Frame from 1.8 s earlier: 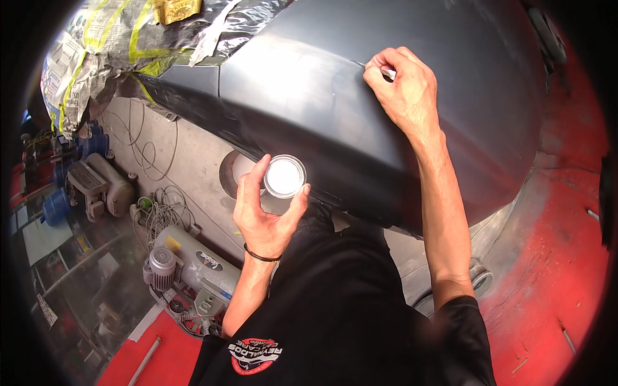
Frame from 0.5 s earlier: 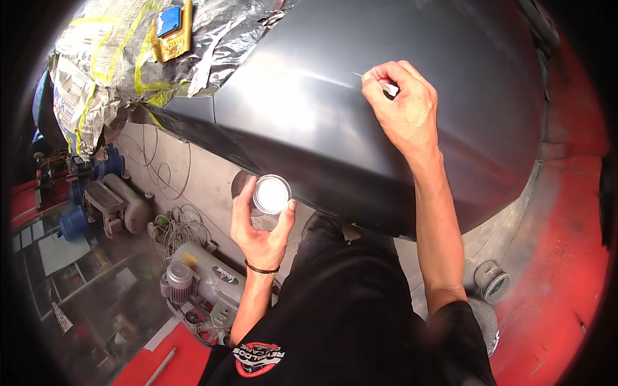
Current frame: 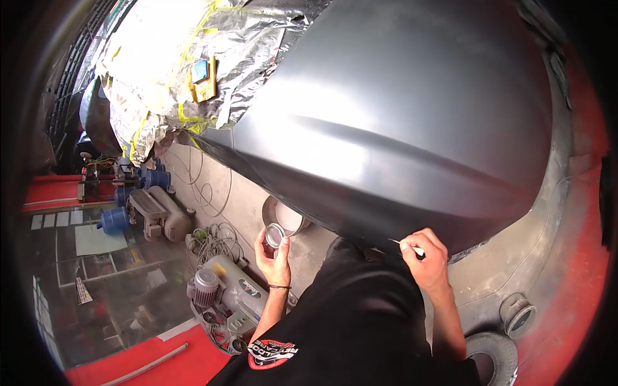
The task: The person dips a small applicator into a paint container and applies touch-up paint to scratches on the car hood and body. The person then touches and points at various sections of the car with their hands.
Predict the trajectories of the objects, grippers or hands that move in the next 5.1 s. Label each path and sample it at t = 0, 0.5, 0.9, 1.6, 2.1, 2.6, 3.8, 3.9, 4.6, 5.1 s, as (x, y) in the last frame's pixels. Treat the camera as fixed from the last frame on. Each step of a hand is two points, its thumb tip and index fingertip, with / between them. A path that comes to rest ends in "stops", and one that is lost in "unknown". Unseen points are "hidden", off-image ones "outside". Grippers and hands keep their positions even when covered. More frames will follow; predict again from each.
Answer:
small round metal paint can: (275, 236) (283, 292) (290, 308) (310, 337) (338, 353) (361, 356) (365, 336) (365, 335) (354, 323) (421, 330)
thin paint applicator with white end: (411, 248) (467, 295) hidden hidden hidden hidden hidden hidden hidden hidden
left hand: (285, 238)/(264, 228) (290, 287)/(276, 289) (295, 302)/(284, 306) (317, 335)/(304, 334) (341, 348)/(333, 351) (366, 349)/(356, 354) (372, 330)/(355, 334) (373, 329)/(355, 334) (361, 315)/(348, 318) (433, 319)/(411, 326)
right hand: (406, 244)/(407, 242) (460, 291)/(460, 292) (456, 310)/(457, 312) (463, 311)/(463, 314) (491, 289)/(491, 291) (505, 269)/(505, 271) (507, 293)/(505, 294) (506, 294)/(504, 295) (498, 321)/(494, 323) (509, 324)/(506, 325)

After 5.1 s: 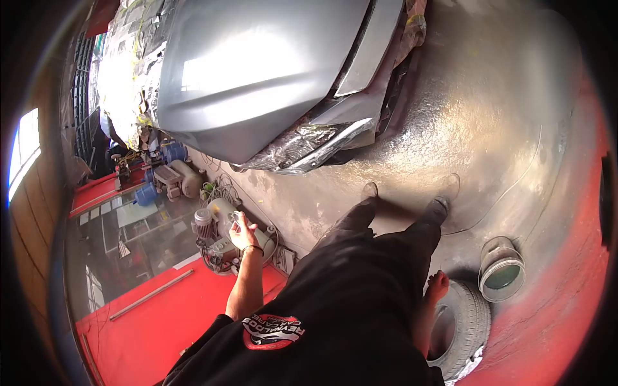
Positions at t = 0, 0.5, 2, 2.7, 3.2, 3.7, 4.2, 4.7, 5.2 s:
small round metal paint can: (238, 220) (303, 216) (405, 245) (354, 265) (348, 271) (378, 264) (464, 191) (466, 61) outside
thin paint applicator with white end: hidden hidden (438, 219) (363, 250) (353, 255) (391, 248) (478, 167) (465, 39) outside
left hand: (241, 211)/(238, 218) (310, 209)/(296, 215) (406, 260)/(405, 230) (356, 278)/(348, 254) (351, 281)/(341, 259) (375, 276)/(374, 250) (466, 211)/(460, 168) (480, 79)/(455, 43) outside
right hand: (442, 270)/(438, 272) (509, 262)/(505, 264) (440, 209)/(439, 207) (354, 252)/(359, 247) (343, 258)/(352, 251) (379, 250)/(387, 241) (520, 222)/(515, 220) (569, 256)/(570, 248) unknown

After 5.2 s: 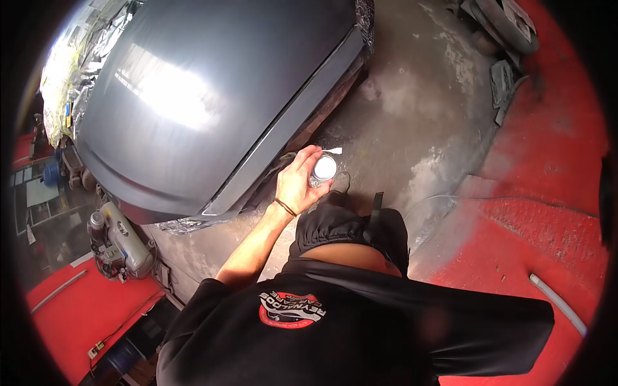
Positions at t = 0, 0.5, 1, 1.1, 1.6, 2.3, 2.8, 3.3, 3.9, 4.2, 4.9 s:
small round metal paint can: (323, 169) (388, 106) (432, 82) (434, 73) (431, 21) outside outside outside outside outside outside
thin paint applicator with white end: (332, 151) (390, 91) (428, 68) (431, 60) (428, 13) outside outside outside outside hidden hidden
left hand: (329, 182)/(321, 152) (394, 119)/(383, 93) (438, 92)/(427, 71) (440, 82)/(428, 62) (438, 29)/(427, 13) outside outside outside outside outside outside
right hand: (405, 297)/(404, 292) (520, 204)/(515, 196) (582, 138)/(577, 127) (582, 125)/(575, 113) unknown

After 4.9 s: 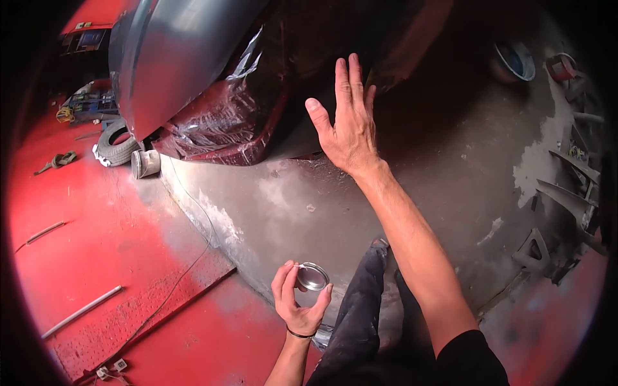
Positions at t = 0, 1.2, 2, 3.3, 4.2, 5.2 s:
small round metal paint can: (311, 278) (409, 155) (417, 115) (424, 110) (423, 109) (423, 98)
thin paint applicator with white end: hidden hidden hidden (410, 95) (409, 95) (417, 82)
left hand: (327, 285)/(295, 264) (430, 164)/(381, 142) (436, 127)/(396, 102) (435, 110)/(410, 105) (435, 110)/(410, 103) (435, 106)/(407, 93)
right hand: (309, 105)/(344, 61) (373, 19)/outside (397, 4)/outside (388, 32)/outside outside (398, 11)/outside

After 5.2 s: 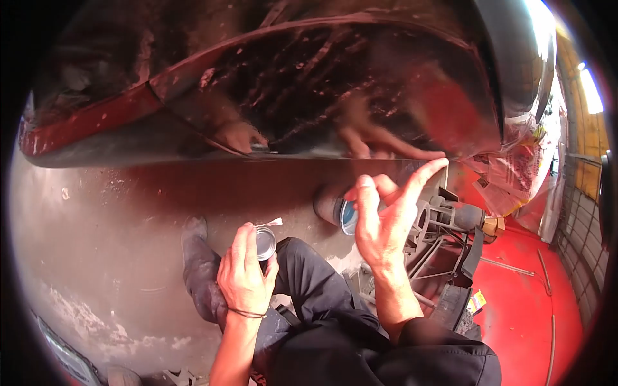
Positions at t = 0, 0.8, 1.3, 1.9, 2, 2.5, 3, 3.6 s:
small round metal paint can: (263, 243) (268, 275) (270, 295) (250, 285) (244, 291) (259, 314) (423, 344) outside
thin paint applicator with white end: (272, 223) (280, 257) (279, 276) (275, 284) (275, 285) (271, 293) (439, 334) outside
left hand: (267, 257)/(253, 229) (274, 286)/(257, 261) (274, 306)/(256, 283) (258, 297)/(235, 273) (253, 301)/(228, 278) (267, 325)/(246, 301) (405, 357)/(438, 329) outside
right hand: (362, 181)/(441, 161) (374, 212)/(438, 164) (345, 187)/(428, 146) (290, 172)/(410, 114) (222, 185)/(352, 80) (367, 232)/(386, 201) (453, 339)/(449, 330) outside

